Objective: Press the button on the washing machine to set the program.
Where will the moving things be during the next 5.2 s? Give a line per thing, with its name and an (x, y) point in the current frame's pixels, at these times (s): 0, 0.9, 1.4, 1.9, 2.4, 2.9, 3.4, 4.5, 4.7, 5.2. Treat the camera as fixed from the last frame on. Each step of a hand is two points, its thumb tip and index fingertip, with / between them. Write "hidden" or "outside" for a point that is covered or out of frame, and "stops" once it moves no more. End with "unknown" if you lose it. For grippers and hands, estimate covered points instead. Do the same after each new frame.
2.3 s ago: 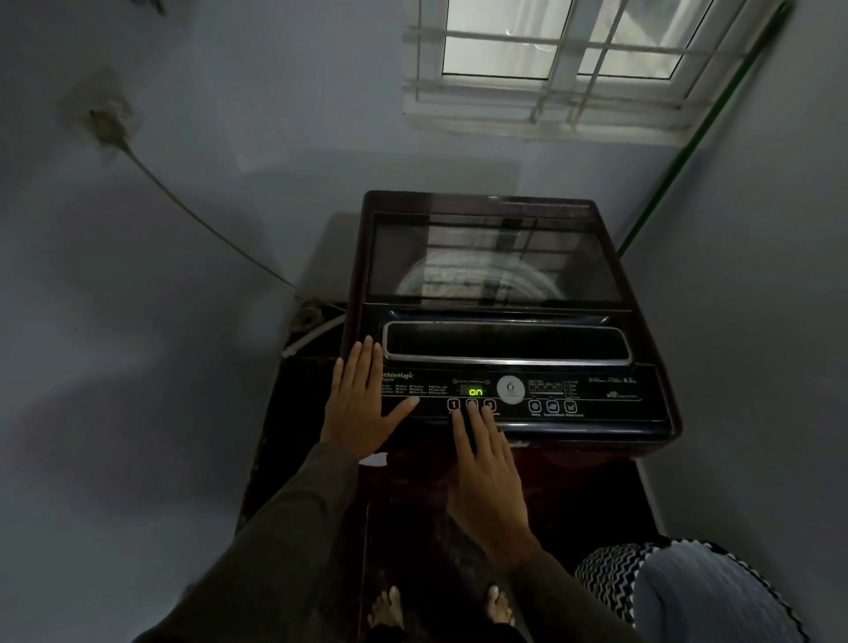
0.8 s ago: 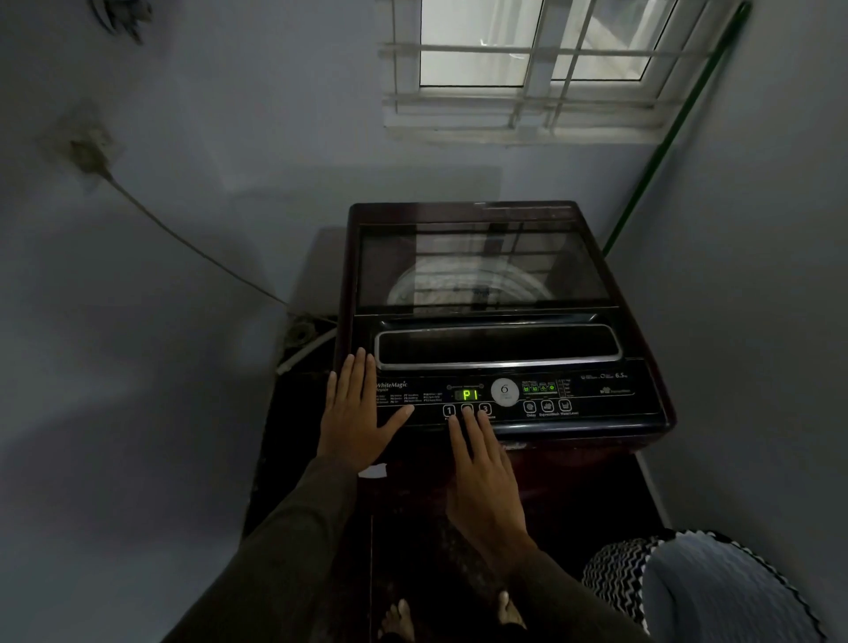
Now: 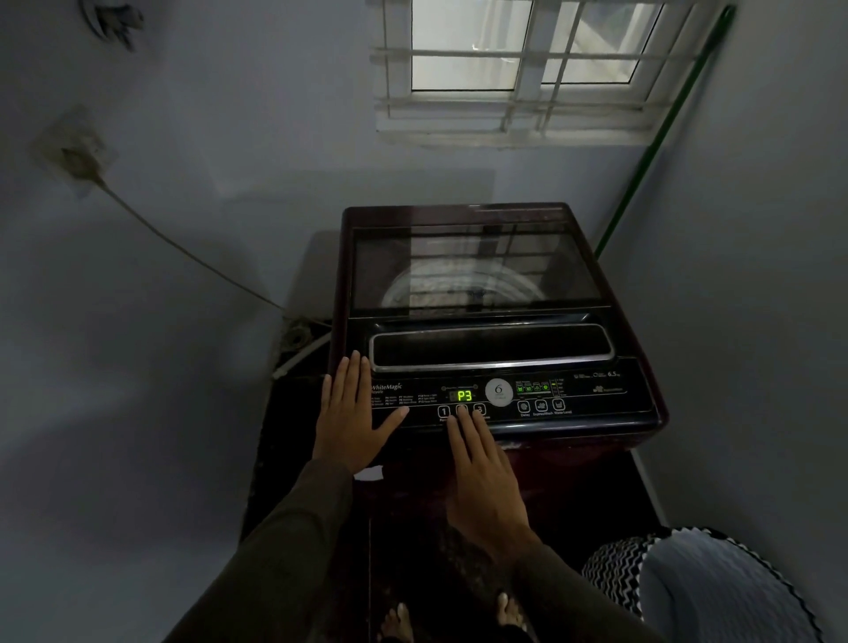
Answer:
right hand: (449, 479)/(455, 412) (447, 477)/(455, 413) (450, 480)/(457, 413) (451, 480)/(455, 413) (453, 475)/(455, 411) (456, 478)/(455, 412) (453, 478)/(456, 411) (468, 472)/(479, 411) stops

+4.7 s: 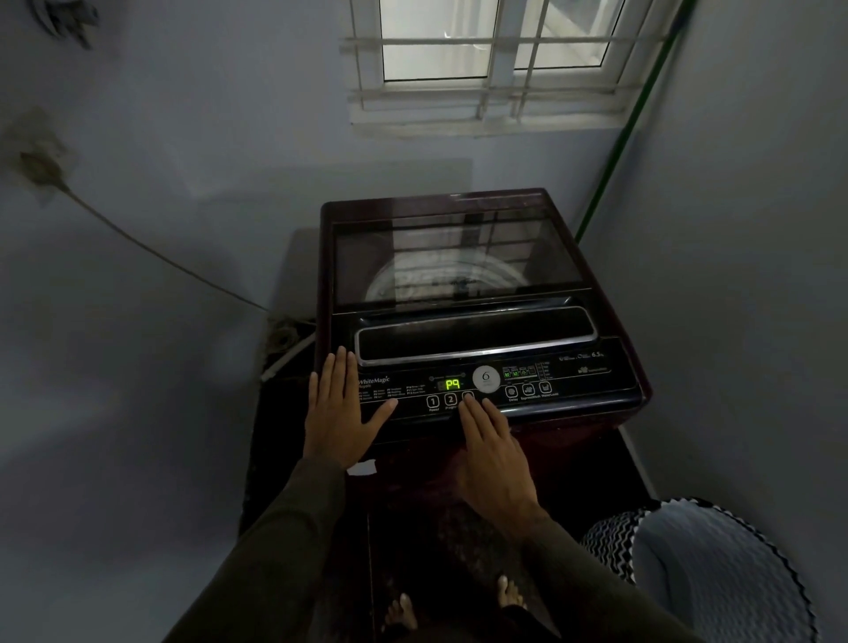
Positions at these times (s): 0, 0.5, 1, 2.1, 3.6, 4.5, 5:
right hand: (459, 456)/(465, 397) (462, 457)/(464, 397) (460, 456)/(465, 397) (463, 459)/(466, 399) (502, 450)/(503, 397) stops

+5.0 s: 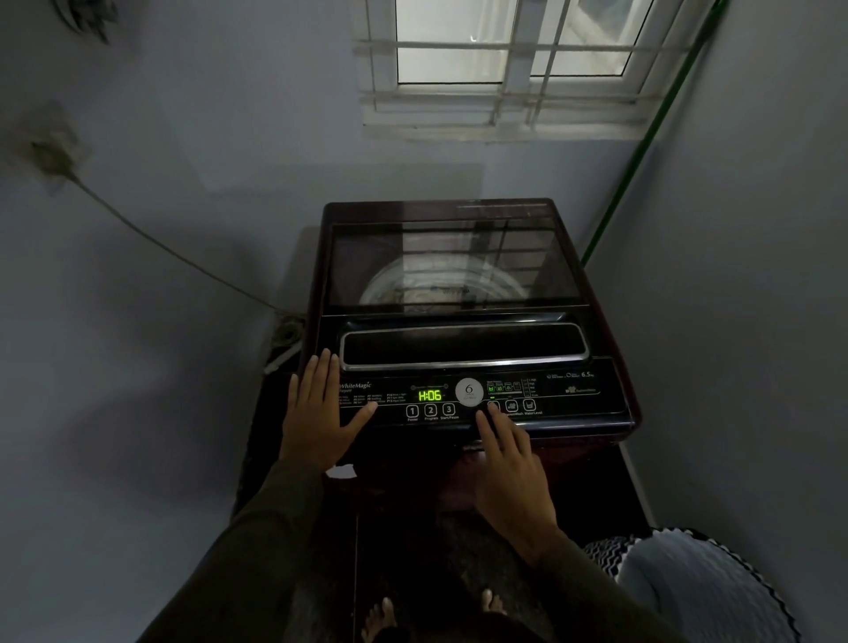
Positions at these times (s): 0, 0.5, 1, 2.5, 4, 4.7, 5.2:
right hand: (481, 470)/(483, 412) (479, 469)/(482, 409) (499, 470)/(508, 413) (505, 459)/(510, 409) (517, 477)/(518, 406) (454, 467)/(449, 405) (458, 469)/(449, 403)

